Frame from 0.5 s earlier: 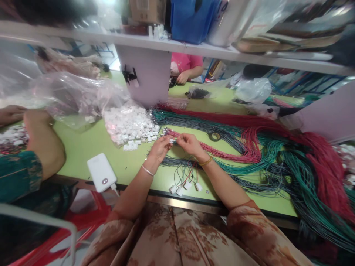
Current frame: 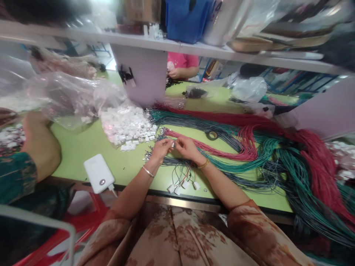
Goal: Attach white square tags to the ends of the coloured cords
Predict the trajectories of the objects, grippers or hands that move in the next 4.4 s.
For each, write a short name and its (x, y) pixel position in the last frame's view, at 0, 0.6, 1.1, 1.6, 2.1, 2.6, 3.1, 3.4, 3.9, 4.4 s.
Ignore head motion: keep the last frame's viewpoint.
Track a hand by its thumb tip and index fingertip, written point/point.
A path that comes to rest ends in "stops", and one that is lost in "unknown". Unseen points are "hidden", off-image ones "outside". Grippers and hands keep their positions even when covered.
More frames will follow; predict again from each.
white square tag: (172, 145) (184, 151) (185, 165) (186, 184) stops
white square tag: hidden hidden hidden hidden (151, 133) (166, 138) (169, 142) (168, 145) (166, 144) (167, 140)
red cord: (175, 145) (188, 152) hidden hidden hidden hidden hidden hidden hidden hidden
left hand: (176, 141)/(174, 143) (186, 151)/(185, 152) (204, 183)/(204, 184) (169, 142)/(171, 143) (152, 140)/(156, 134) (167, 137)/(165, 136) (171, 140)/(166, 142) (170, 142)/(165, 143) (168, 142)/(165, 142) (168, 138)/(165, 138)
right hand: (175, 143)/(178, 146) (192, 161)/(190, 161) (207, 148)/(206, 155) (171, 148)/(172, 149) (169, 143)/(169, 145) (172, 142)/(174, 145) (171, 144)/(173, 146) (170, 144)/(172, 147) (170, 134)/(172, 138) (175, 140)/(176, 142)

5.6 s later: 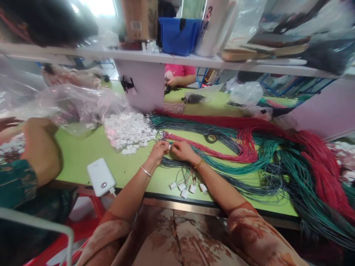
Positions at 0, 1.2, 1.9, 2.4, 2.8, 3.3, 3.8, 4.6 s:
white square tag: (169, 146) (168, 145) (170, 145) (178, 157) (185, 168) (194, 183) stops
white square tag: hidden hidden hidden hidden hidden (161, 140) (166, 143) (168, 146)
dark grey cord: hidden hidden hidden hidden (162, 154) (168, 145) stops
left hand: (171, 145)/(168, 145) (169, 143)/(167, 143) (175, 146)/(172, 146) (175, 152)/(173, 154) (149, 145)/(148, 145) (163, 141)/(161, 140) (166, 143)/(164, 141) (170, 144)/(167, 144)
right hand: (172, 145)/(174, 150) (174, 145)/(175, 147) (175, 144)/(177, 147) (167, 155)/(168, 156) (166, 155)/(166, 156) (169, 146)/(170, 148) stops

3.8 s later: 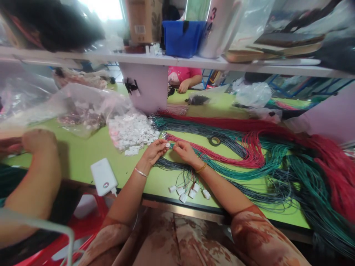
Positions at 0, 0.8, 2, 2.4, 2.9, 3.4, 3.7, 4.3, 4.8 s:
white square tag: (168, 145) (170, 148) (167, 151) (166, 150) (169, 147) (170, 146) (170, 149) stops
green cord: hidden hidden hidden hidden (174, 147) (175, 147) (173, 149) (178, 157) (177, 155)
left hand: (168, 145)/(166, 143) (172, 146)/(169, 145) (168, 150)/(167, 149) (169, 148)/(167, 148) (170, 147)/(168, 145) (171, 146)/(169, 145) (173, 148)/(171, 147) stops
right hand: (173, 147)/(175, 151) (172, 148)/(174, 152) (172, 144)/(173, 146) (173, 139)/(175, 142) (175, 147)/(176, 149) (175, 148)/(177, 150) (173, 150)/(174, 152) (171, 141)/(172, 141) (180, 137)/(180, 138)

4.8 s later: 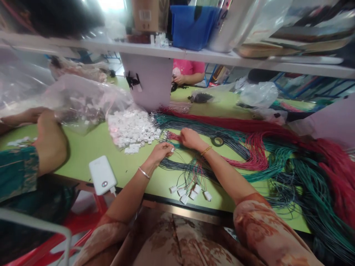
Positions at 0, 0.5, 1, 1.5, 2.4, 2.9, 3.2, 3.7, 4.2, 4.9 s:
white square tag: (172, 150) (170, 146) (170, 146) (170, 145) (189, 167) hidden hidden hidden hidden hidden
white square tag: hidden hidden hidden hidden hidden hidden hidden (149, 136) (161, 140) (167, 144)
red cord: (179, 137) (173, 140) (175, 145) (175, 145) hidden hidden hidden hidden hidden hidden
dark grey cord: hidden hidden hidden hidden hidden hidden (174, 161) (174, 159) (166, 149) (171, 147)
left hand: (175, 148)/(173, 148) (172, 144)/(170, 144) (171, 144)/(169, 144) (171, 144)/(169, 144) (189, 167)/(190, 165) (184, 162)/(182, 163) (143, 145)/(144, 142) (153, 138)/(152, 138) (161, 139)/(161, 137) (167, 143)/(168, 141)
right hand: (182, 136)/(182, 137) (173, 140)/(175, 143) (176, 146)/(178, 149) (177, 146)/(179, 148) (179, 141)/(178, 144) unknown

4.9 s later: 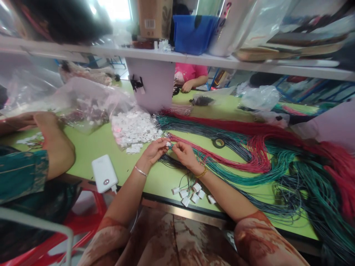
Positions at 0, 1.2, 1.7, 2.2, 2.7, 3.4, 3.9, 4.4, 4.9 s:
white square tag: (168, 144) (168, 142) (170, 144) (172, 147) (167, 163) (167, 149) (168, 147) (170, 150) (171, 156)
green cord: hidden hidden hidden hidden hidden (168, 142) (173, 147) (173, 150) (178, 161)
left hand: (169, 143)/(169, 141) (170, 141)/(169, 139) (171, 144)/(171, 141) (174, 146)/(172, 145) (169, 161)/(168, 162) (169, 146)/(167, 146) (168, 146)/(168, 145) (173, 148)/(171, 148) (175, 154)/(173, 156)
right hand: (172, 148)/(174, 152) (176, 146)/(179, 148) (176, 148)/(178, 150) (173, 148)/(176, 151) (178, 148)/(177, 151) (169, 142)/(170, 144) (176, 150)/(177, 150) (173, 153)/(175, 154) (174, 143)/(176, 146)

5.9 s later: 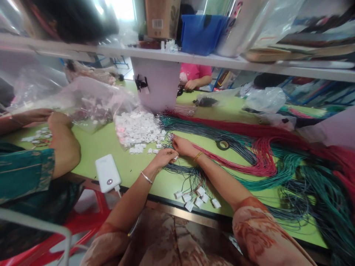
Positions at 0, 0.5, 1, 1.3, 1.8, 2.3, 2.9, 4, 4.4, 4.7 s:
white square tag: (176, 157) (173, 151) (174, 150) (176, 152) (178, 152) hidden hidden hidden hidden hidden
white square tag: hidden hidden hidden hidden hidden hidden (155, 141) (170, 147) (172, 149) (168, 150)
red cord: (172, 139) (181, 140) (179, 150) (179, 152) (181, 153) hidden hidden hidden hidden hidden
dark grey cord: hidden hidden hidden hidden hidden hidden (172, 155) (176, 148) (175, 150) (175, 156)
left hand: (180, 155)/(178, 156) (176, 149)/(174, 148) (176, 149)/(173, 148) (178, 150)/(175, 150) (180, 150)/(178, 151) (190, 165)/(190, 161) (158, 143)/(156, 139) (170, 147)/(170, 146) (175, 149)/(173, 148) (169, 149)/(169, 149)
right hand: (174, 145)/(175, 146) (184, 141)/(185, 143) (180, 149)/(183, 153) (179, 149)/(182, 154) (182, 152)/(184, 154) (175, 164)/(175, 165) (175, 156)/(176, 157) (177, 149)/(179, 153) (175, 149)/(177, 154) (180, 149)/(182, 150)

